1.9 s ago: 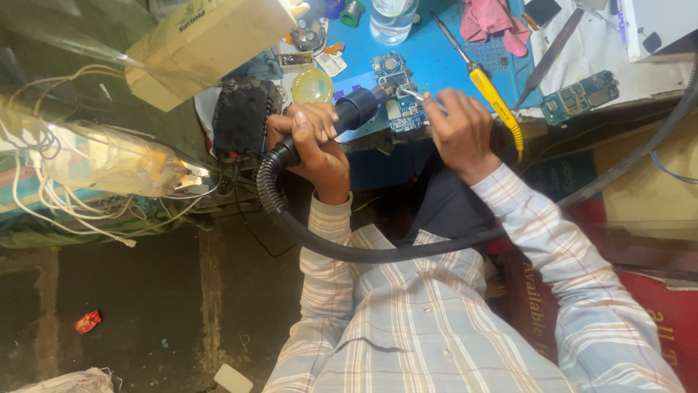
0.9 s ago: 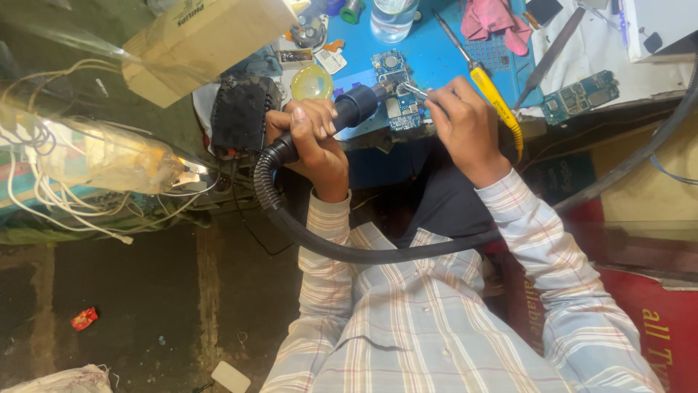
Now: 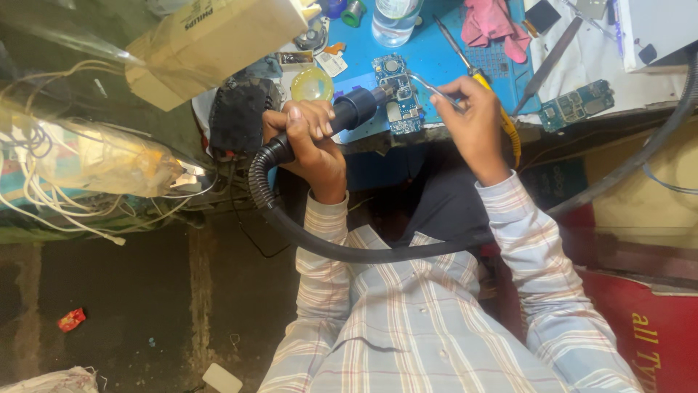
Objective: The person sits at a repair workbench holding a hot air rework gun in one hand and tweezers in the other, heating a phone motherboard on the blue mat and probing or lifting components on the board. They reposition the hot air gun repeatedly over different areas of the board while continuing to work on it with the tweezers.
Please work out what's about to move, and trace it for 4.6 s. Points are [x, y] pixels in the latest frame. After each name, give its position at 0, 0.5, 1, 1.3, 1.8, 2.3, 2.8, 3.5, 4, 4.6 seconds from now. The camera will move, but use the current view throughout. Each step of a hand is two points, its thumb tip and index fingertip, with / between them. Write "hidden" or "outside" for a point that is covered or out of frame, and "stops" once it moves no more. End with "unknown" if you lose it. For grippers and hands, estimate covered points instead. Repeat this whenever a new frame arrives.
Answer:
curved metal tweezers: [438, 93] [424, 92] [427, 93] [426, 94] [437, 107] [439, 84] [433, 89] [431, 97] [429, 81] [438, 74]
right hand: [434, 99]/[439, 97] [432, 102]/[436, 96] [430, 100]/[435, 97] [430, 101]/[434, 100] [447, 108]/[449, 108] [447, 88]/[446, 82] [438, 90]/[436, 85] [436, 107]/[438, 95] [436, 88]/[436, 83] [444, 73]/[443, 69]

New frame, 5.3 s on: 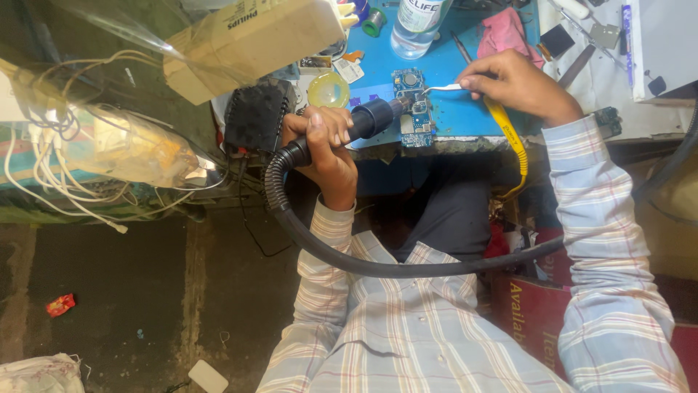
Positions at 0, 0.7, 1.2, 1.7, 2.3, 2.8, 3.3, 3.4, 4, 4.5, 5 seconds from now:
black hot air rework gun: [357, 124] [355, 125] [334, 129] [331, 134] stops
curved metal tweezers: [453, 87] [476, 100] [490, 121] [470, 145] [429, 120] [426, 116] [424, 116] [425, 118] [423, 122] [425, 119] [431, 119]
left hand: [318, 117]/[316, 136] [317, 118]/[315, 137] [294, 134]/[293, 150] [281, 134]/[282, 152] [287, 126]/[286, 143] [285, 130]/[285, 147] [286, 129]/[286, 145] [287, 129]/[287, 145] [287, 130]/[287, 146] [288, 128]/[290, 145] [288, 137]/[289, 153]
right hand: [464, 88]/[458, 84] [485, 102]/[484, 99] [499, 123]/[501, 122] [472, 155]/[478, 148] [434, 128]/[435, 116] [432, 125]/[431, 111] [432, 125]/[430, 108] [435, 127]/[428, 109] [432, 133]/[429, 116] [433, 127]/[430, 113] [434, 125]/[435, 112]

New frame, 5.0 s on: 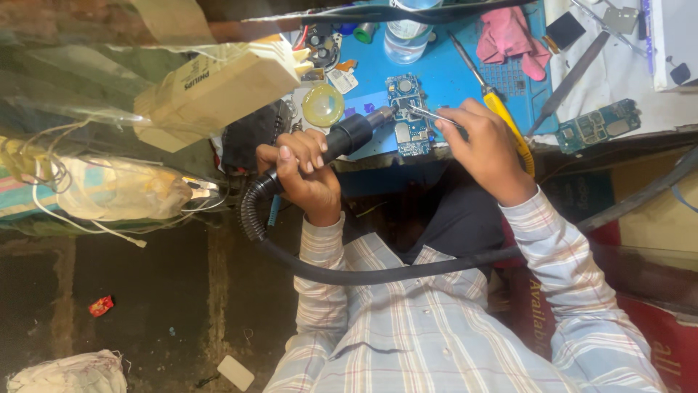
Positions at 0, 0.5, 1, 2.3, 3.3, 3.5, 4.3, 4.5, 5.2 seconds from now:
black hot air rework gun: [334, 142] [332, 143] [335, 144] [339, 142] [343, 137] [342, 133] [348, 137] stops
left hand: [287, 148]/[289, 163] [285, 149]/[287, 164] [286, 150]/[289, 165] [293, 146]/[296, 162] [296, 144]/[300, 159] [295, 140]/[300, 155] [305, 141]/[305, 157] stops
right hand: [439, 123]/[439, 110] [433, 127]/[434, 111] [437, 127]/[434, 115] [443, 109]/[440, 101] [442, 110]/[435, 108] [440, 110]/[434, 107] stops

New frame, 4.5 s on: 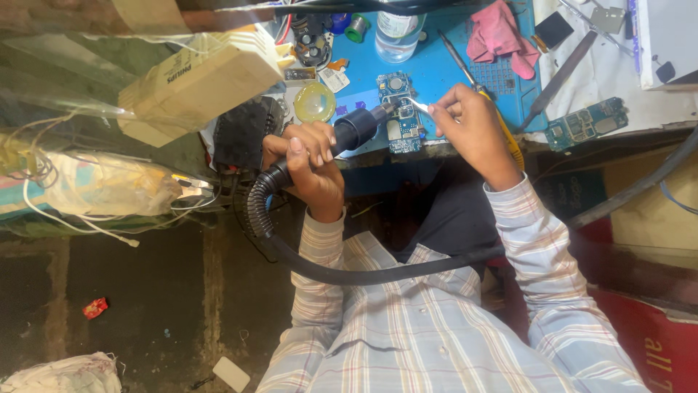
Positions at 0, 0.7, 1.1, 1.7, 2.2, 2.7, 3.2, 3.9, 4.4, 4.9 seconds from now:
black hot air rework gun: [341, 136] [340, 133] [340, 134] [339, 136] [339, 135] [339, 135] [340, 135] [340, 134] [337, 123] [346, 100]
left hand: [298, 140]/[298, 156] [299, 137]/[298, 154] [299, 138]/[298, 156] [296, 143]/[297, 160] [295, 141]/[297, 159] [299, 140]/[300, 157] [296, 141]/[298, 158] [295, 135]/[296, 152] [294, 117]/[294, 136] [323, 72]/[318, 92]
right hand: [433, 108]/[441, 110] [428, 110]/[433, 116] [429, 112]/[432, 122] [429, 113]/[434, 123] [429, 111]/[434, 125] [424, 112]/[424, 116] [426, 113]/[428, 121] [426, 110]/[426, 122] [426, 108]/[428, 113] [426, 105]/[442, 94]

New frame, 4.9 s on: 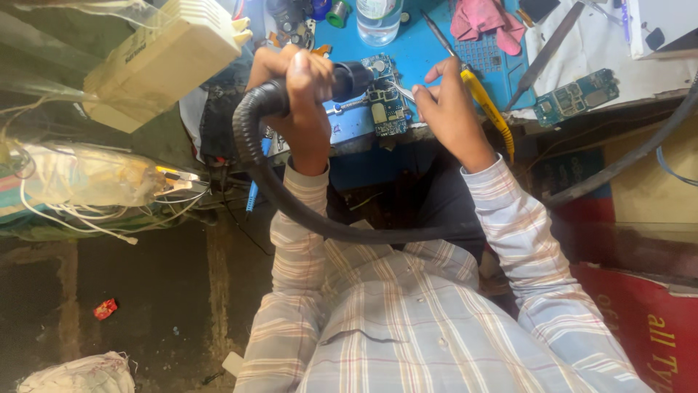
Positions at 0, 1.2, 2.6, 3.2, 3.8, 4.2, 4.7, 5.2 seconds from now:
black hot air rework gun: [329, 85] [344, 69] [336, 96] [331, 104] [330, 108] stops
curved metal tweezers: [409, 95] [410, 98] [428, 93] [417, 102] [418, 107] [419, 108] [413, 96] [423, 99]
left hand: [304, 58]/[300, 79] [361, 30]/[342, 60] [319, 75]/[316, 96] [306, 87]/[304, 108] [301, 96]/[300, 116] stops
right hand: [417, 89]/[433, 78] [416, 95]/[434, 84] [419, 96]/[428, 91] [408, 100]/[410, 98] [410, 104]/[415, 106] [411, 107]/[414, 109] [421, 98]/[421, 100] [414, 99]/[417, 98]

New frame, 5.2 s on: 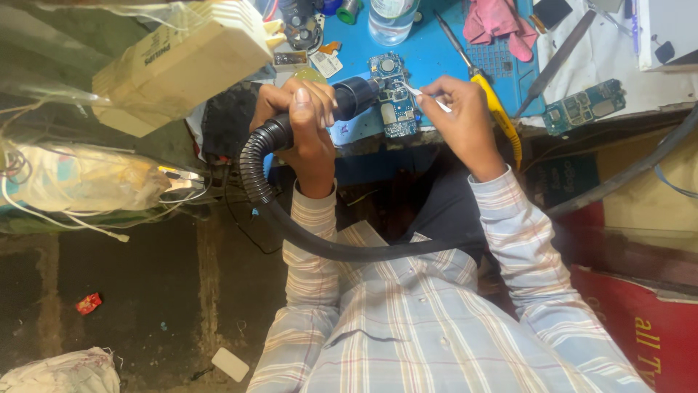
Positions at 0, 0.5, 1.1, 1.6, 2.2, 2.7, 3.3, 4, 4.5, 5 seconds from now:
black hot air rework gun: [334, 105] [332, 106] [337, 112] [338, 139] [340, 140] [342, 137] stops
curved metal tweezers: [426, 98] [415, 93] [427, 106] [413, 98] stops
left hand: [304, 90]/[300, 113] [294, 94]/[292, 115] [305, 107]/[302, 127] [301, 159]/[299, 171] [305, 167]/[304, 173] [310, 157]/[309, 169] [315, 154]/[314, 166] [312, 167]/[311, 174] [313, 166]/[312, 172] [315, 160]/[312, 167]
right hand: [418, 98]/[421, 97] [424, 94]/[425, 98] [424, 113]/[427, 98] [423, 110]/[422, 101] [429, 104]/[425, 96] stops

